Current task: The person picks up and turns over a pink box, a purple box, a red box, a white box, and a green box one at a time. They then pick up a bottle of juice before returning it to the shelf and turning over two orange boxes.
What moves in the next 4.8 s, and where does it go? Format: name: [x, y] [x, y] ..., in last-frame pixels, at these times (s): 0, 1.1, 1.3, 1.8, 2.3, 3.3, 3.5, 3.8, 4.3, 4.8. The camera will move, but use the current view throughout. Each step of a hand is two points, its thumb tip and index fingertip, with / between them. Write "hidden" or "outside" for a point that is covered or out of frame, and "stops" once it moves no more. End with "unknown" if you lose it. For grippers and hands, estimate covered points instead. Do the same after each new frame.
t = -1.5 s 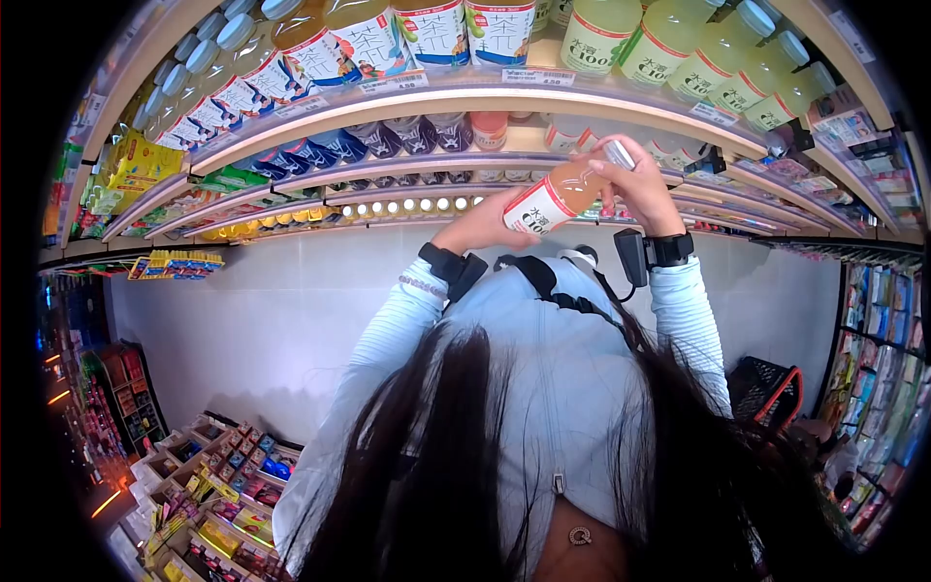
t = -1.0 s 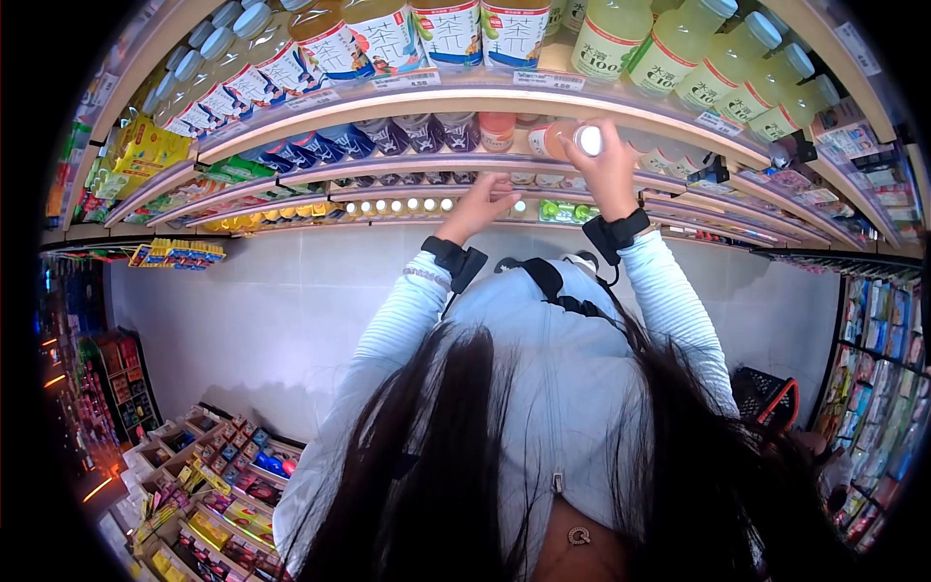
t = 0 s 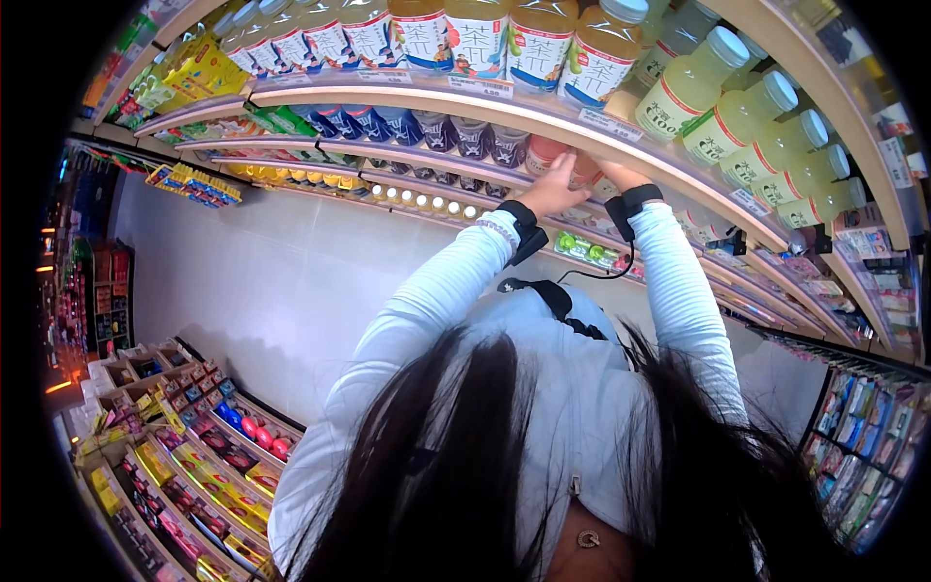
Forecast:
pink turtle toy box: [864, 233] [864, 233] [864, 233] [864, 233] [864, 233] [873, 239] [876, 244] [879, 254] [871, 299] [899, 313]
left hand: [587, 196]/[568, 151] [577, 235]/[564, 213] [557, 243]/[548, 228] [471, 247]/[473, 223] [596, 312]/[610, 289] [866, 260]/[868, 211] [878, 255]/[877, 222] [865, 259]/[873, 218] [856, 328]/[868, 337] [869, 310]/[899, 308]
right hand: [583, 139]/[590, 126] [577, 169]/[583, 174] [578, 191]/[583, 169] [448, 210]/[454, 187] [604, 288]/[619, 272] [870, 324]/[881, 315] [886, 296]/[897, 289] [883, 297]/[894, 285] [875, 334]/[876, 289] [888, 337]/[906, 327]

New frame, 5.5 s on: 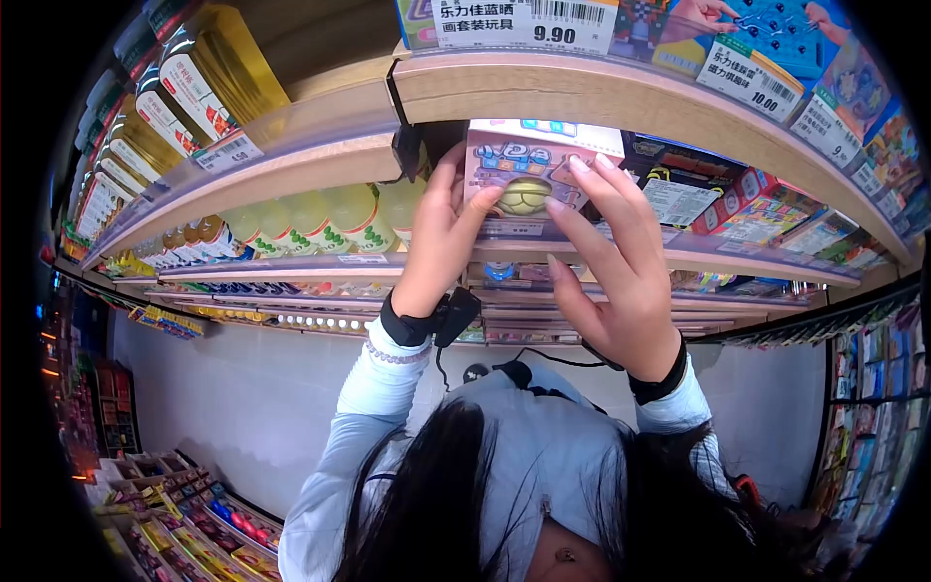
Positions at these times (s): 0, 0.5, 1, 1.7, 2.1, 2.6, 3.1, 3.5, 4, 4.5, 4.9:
pink turtle toy box: [535, 178] [510, 175] stops
dark purple toy box: [678, 183] [678, 183] [671, 188] [707, 281] [743, 316] [712, 336] [721, 235] [678, 208] [663, 188] stops
left hand: [498, 186]/[480, 145] [487, 193]/[453, 147] [656, 257]/[605, 163] [651, 349]/[661, 291] [642, 375]/[675, 327] [640, 327]/[643, 269] [623, 253]/[631, 212] [632, 255]/[607, 190] [630, 268]/[589, 187] [630, 292]/[608, 199] [660, 330]/[663, 261]
right hand: [567, 260]/[556, 205] [655, 253]/[680, 210] [686, 225]/[741, 194] [654, 308]/[791, 297] [682, 374]/[786, 309] [770, 351]/[752, 267] [713, 313]/[760, 252] [683, 264]/[741, 216] [666, 245]/[714, 203] [648, 235]/[716, 208] [733, 276]/[777, 255]

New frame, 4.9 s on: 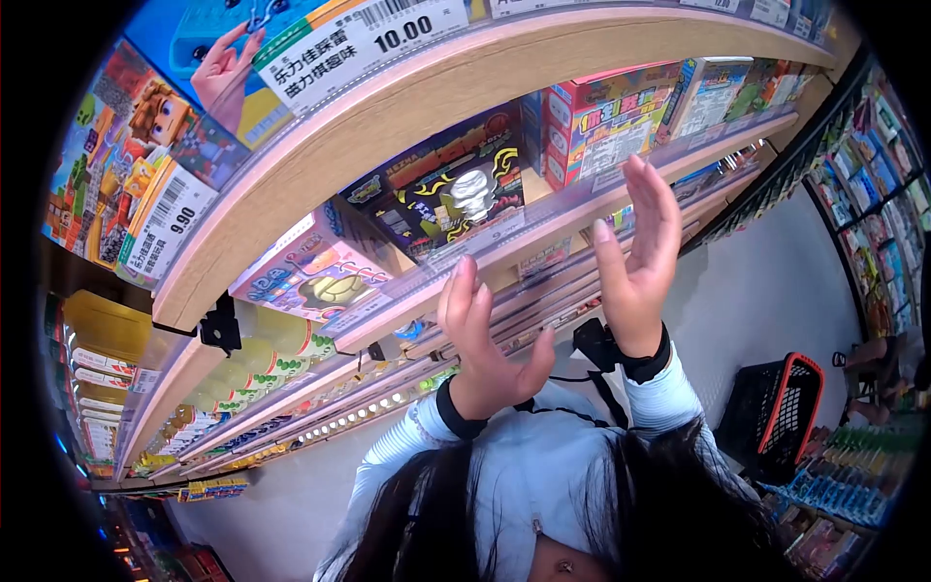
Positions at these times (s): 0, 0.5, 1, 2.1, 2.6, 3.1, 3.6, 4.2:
red and yellow game box: [604, 127] [662, 108] [741, 153] [792, 170] [728, 163] [666, 109] [664, 116] [655, 112]
left hand: [546, 331]/[477, 278] [640, 185]/[553, 140] [671, 234]/[659, 201] [704, 215]/[653, 150] [630, 190]/[605, 165] [638, 166]/[559, 136] [618, 174]/[540, 136] [607, 167]/[530, 134]
right hand: [597, 225]/[645, 164] [652, 171]/[669, 96] [670, 239]/[710, 155] [748, 184]/[704, 113] [729, 170]/[707, 139] [653, 162]/[653, 109] [651, 170]/[671, 105] [643, 175]/[654, 91]

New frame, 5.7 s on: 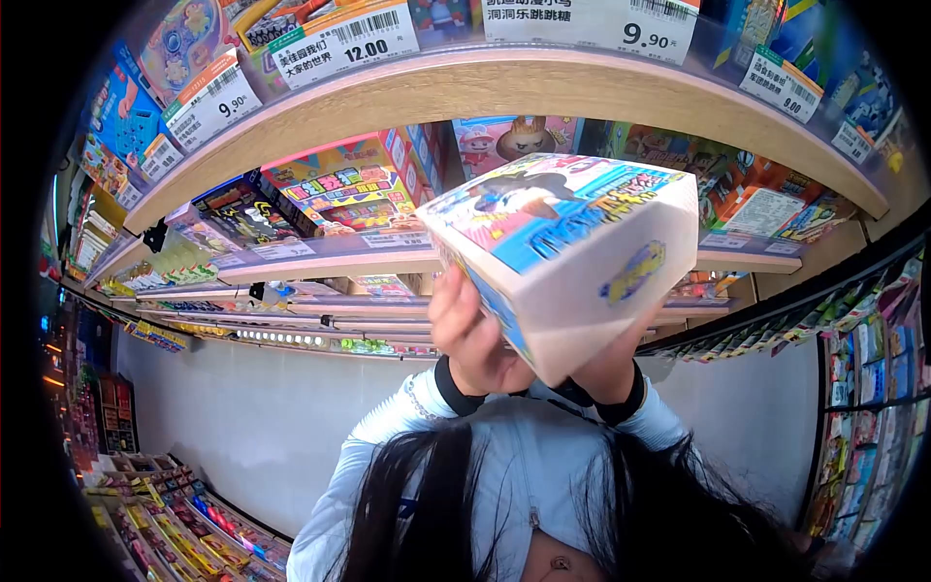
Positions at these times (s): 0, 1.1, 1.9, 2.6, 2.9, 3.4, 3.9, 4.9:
white box with rabbit character: [560, 255] [616, 302] [506, 177] [508, 180] [516, 180] [531, 176] stops
green toy box: [669, 154] [669, 154] [669, 154] [669, 154] [669, 154] [669, 154] [669, 154] [709, 260]
left hand: [536, 333]/[496, 301] [510, 320]/[514, 235] [450, 228]/[443, 207] [484, 221]/[445, 198] [496, 203]/[448, 194] [516, 200]/[448, 163] [592, 262]/[572, 211] [673, 325]/[665, 289]
right hand: [536, 330]/[617, 236] [635, 351]/[615, 222] [591, 291]/[599, 207] [566, 292]/[582, 214] [562, 282]/[592, 190] [562, 282]/[599, 190] [657, 274]/[708, 212] [690, 266]/[742, 224]

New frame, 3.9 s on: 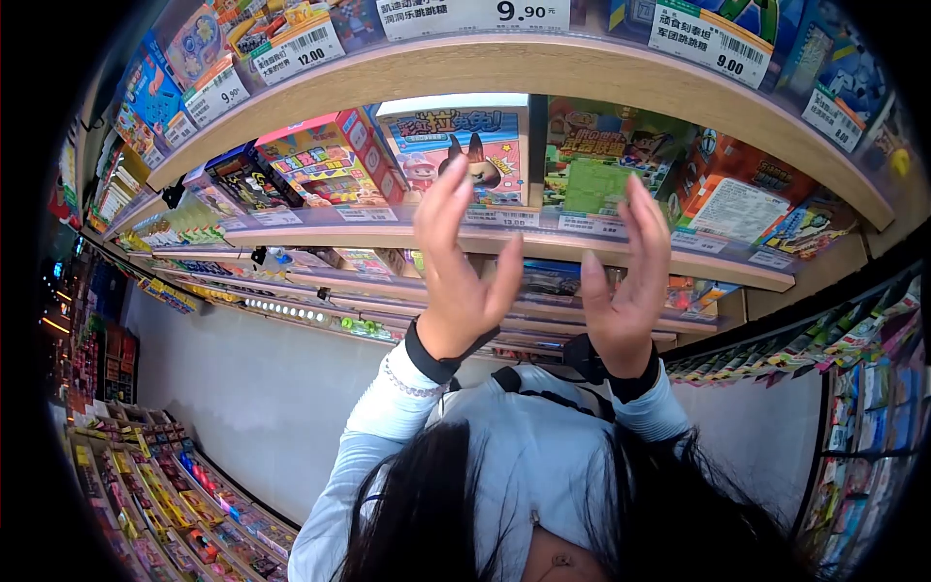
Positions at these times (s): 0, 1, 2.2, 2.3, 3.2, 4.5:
green toy box: [607, 160] [647, 245] [655, 242] [675, 245] [755, 256] [644, 179]
left hand: [508, 235]/[465, 178] [601, 312]/[565, 260] [603, 245]/[617, 199] [609, 252]/[616, 190] [604, 222]/[609, 153] [583, 198]/[565, 149]
right hand: [582, 255]/[638, 189] [632, 254]/[696, 212] [678, 276]/[737, 224] [715, 288]/[759, 243] [825, 331]/[870, 281] [667, 204]/[726, 153]

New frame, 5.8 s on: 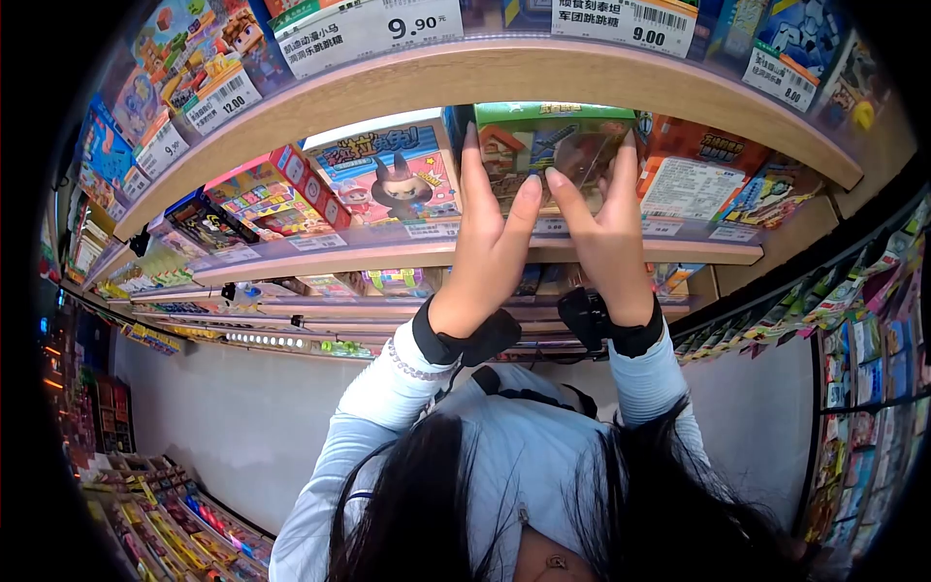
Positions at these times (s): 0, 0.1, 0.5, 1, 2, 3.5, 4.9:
green toy box: [553, 157] [550, 158] [550, 157] [553, 159] [545, 164] [557, 159] [587, 160]
left hand: [538, 183]/[482, 132] [533, 181]/[475, 134] [541, 194]/[464, 139] [558, 217]/[471, 148] [559, 227]/[481, 143] [588, 228]/[504, 157] [619, 250]/[573, 178]
right hand: [549, 177]/[611, 117] [545, 183]/[610, 121] [544, 193]/[617, 130] [548, 203]/[633, 134] [547, 188]/[636, 137] [566, 222]/[627, 141] [610, 244]/[652, 170]

